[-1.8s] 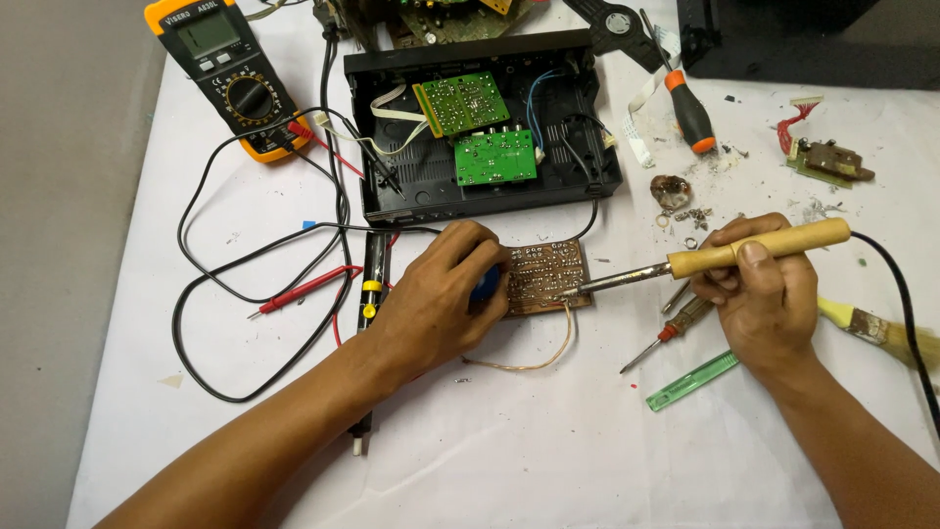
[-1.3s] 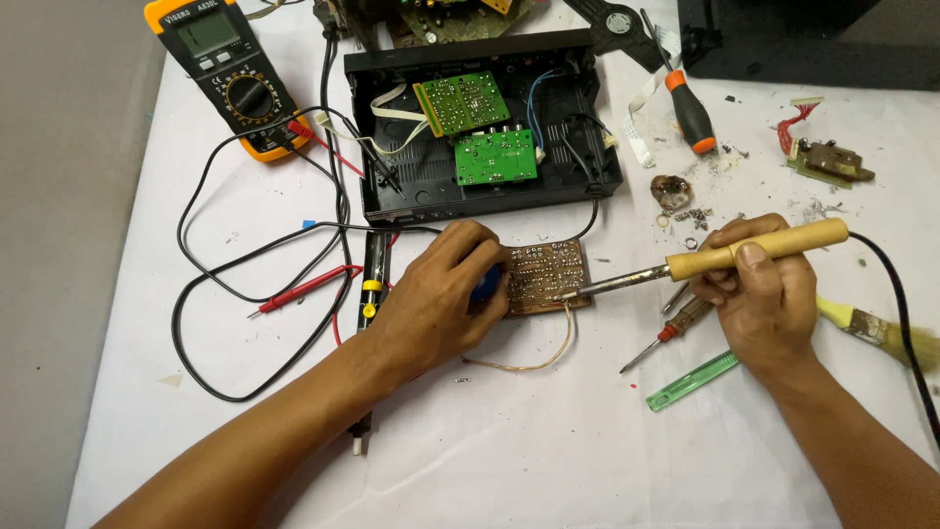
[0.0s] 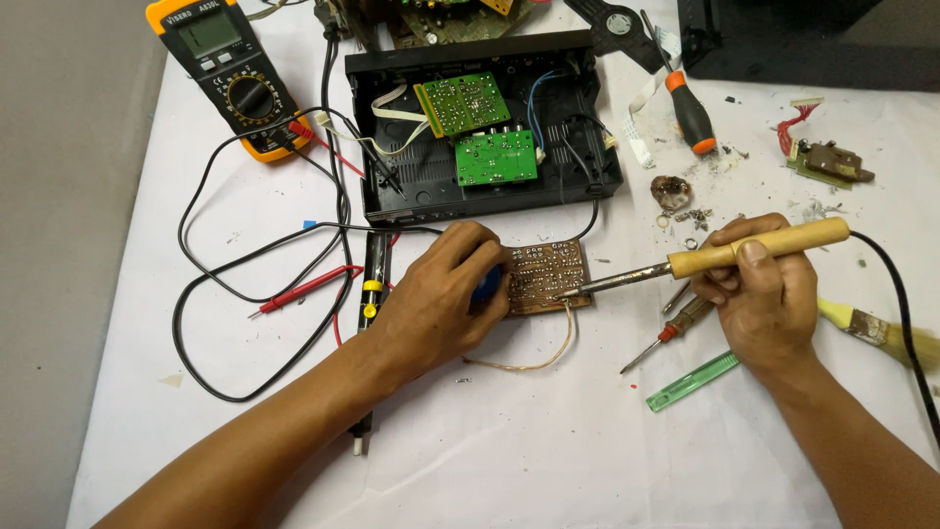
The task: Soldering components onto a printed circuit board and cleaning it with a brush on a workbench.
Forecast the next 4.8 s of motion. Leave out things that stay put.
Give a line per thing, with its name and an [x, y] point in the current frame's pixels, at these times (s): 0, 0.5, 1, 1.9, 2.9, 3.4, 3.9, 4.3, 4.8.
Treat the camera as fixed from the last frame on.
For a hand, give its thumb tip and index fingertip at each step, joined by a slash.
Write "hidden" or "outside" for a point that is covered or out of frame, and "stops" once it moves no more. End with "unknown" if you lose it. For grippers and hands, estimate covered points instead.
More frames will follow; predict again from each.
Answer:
wooden-handled soldering iron: [701, 260] [711, 256] [771, 219] [745, 239] stops
blue solder wire spool: [486, 287] [486, 287] [457, 275] [459, 267] [432, 240] [435, 234] [447, 241] [451, 244] [468, 245]
left hand: [505, 273]/[501, 267] [505, 271]/[502, 266] [481, 264]/[482, 259] [487, 258]/[485, 251] [460, 231]/[459, 225] [469, 232]/[467, 224] [471, 271]/[450, 202] [470, 275]/[452, 209] [484, 278]/[478, 218]
right hand: [746, 242]/[722, 246] [755, 244]/[733, 245] [846, 200]/[798, 215] [792, 231]/[782, 237] [803, 226]/[786, 227] [806, 221]/[787, 224] [800, 225]/[788, 225] stops

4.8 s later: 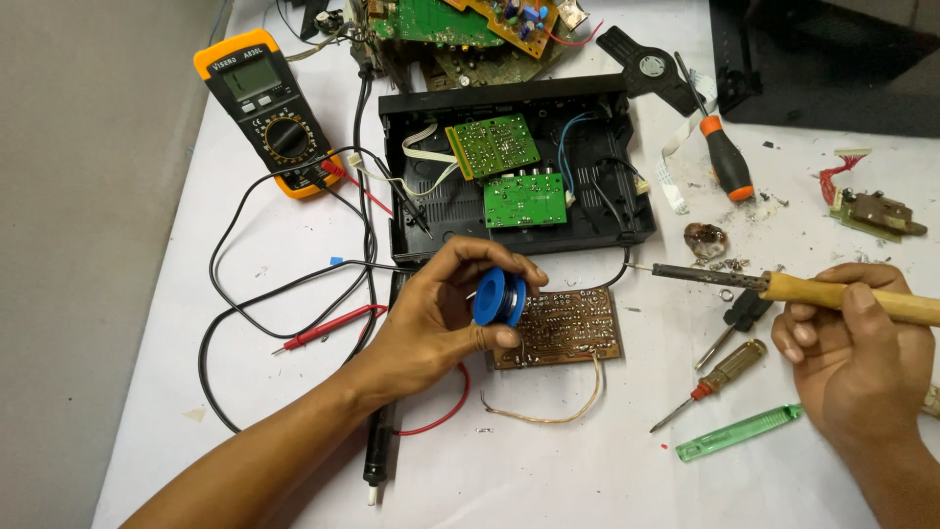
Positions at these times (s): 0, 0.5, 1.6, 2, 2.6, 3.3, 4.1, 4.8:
wooden-handled soldering iron: [792, 288] [789, 290] [828, 294] [769, 315] [722, 310] [734, 307] [709, 308] [683, 314]
blue solder wire spool: [499, 300] [510, 318] [523, 333] [541, 347] [557, 398] [564, 396] stops
left hand: [515, 337]/[510, 272] [527, 364]/[533, 272] [524, 382]/[533, 303] [556, 405]/[538, 318] [553, 460]/[573, 384] [565, 430]/[586, 375] [557, 418]/[606, 370] [563, 391]/[564, 347]
right hand: [847, 287]/[832, 284] [848, 286]/[831, 284] [832, 360]/[825, 350] [662, 420]/[760, 385] [631, 393]/[680, 370] [644, 388]/[715, 375] [629, 394]/[689, 372] [610, 402]/[664, 373]

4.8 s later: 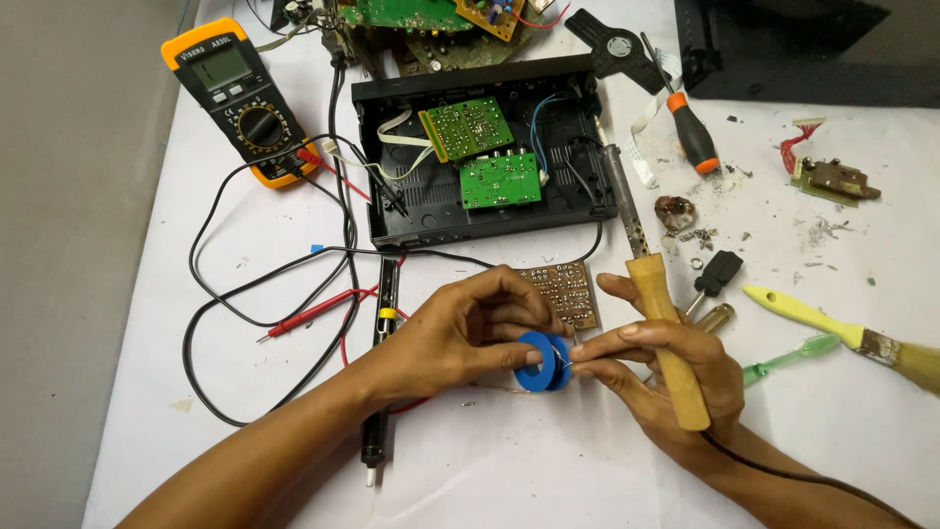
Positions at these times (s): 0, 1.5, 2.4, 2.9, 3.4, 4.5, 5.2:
wooden-handled soldering iron: [651, 281] [642, 279] [646, 303] [657, 296] [670, 302] [674, 288] [672, 294]
blue solder wire spool: [543, 361] [540, 371] [551, 359] [551, 362] [542, 363] [516, 360] [507, 357]
left hand: [541, 360]/[541, 319] [515, 346]/[551, 368] [540, 349]/[531, 317] [543, 352]/[559, 332] [519, 357]/[545, 330] [503, 340]/[553, 350] [548, 346]/[541, 345]
right hand: [587, 370]/[634, 336] [590, 364]/[625, 330] [570, 415]/[619, 360] [592, 383]/[631, 352] [603, 385]/[645, 362] [609, 360]/[632, 333] [601, 364]/[638, 340]

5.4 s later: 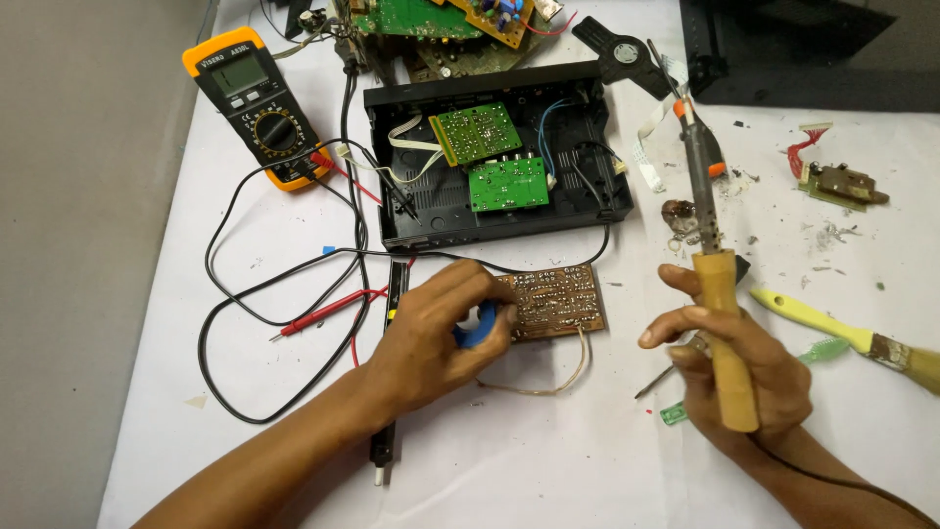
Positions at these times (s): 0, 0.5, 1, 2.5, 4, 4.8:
wooden-handled soldering iron: [718, 278] [765, 262] [745, 270] [674, 301] stops
blue solder wire spool: [474, 325] [468, 311] [460, 287] [471, 294] stops
left hand: [514, 308]/[511, 305] [494, 292]/[487, 286] [484, 275]/[483, 265] [497, 285]/[489, 274] stops
right hand: [682, 348]/[687, 314] [845, 264]/[802, 260] [796, 263]/[782, 268] [705, 299]/[717, 296] stops

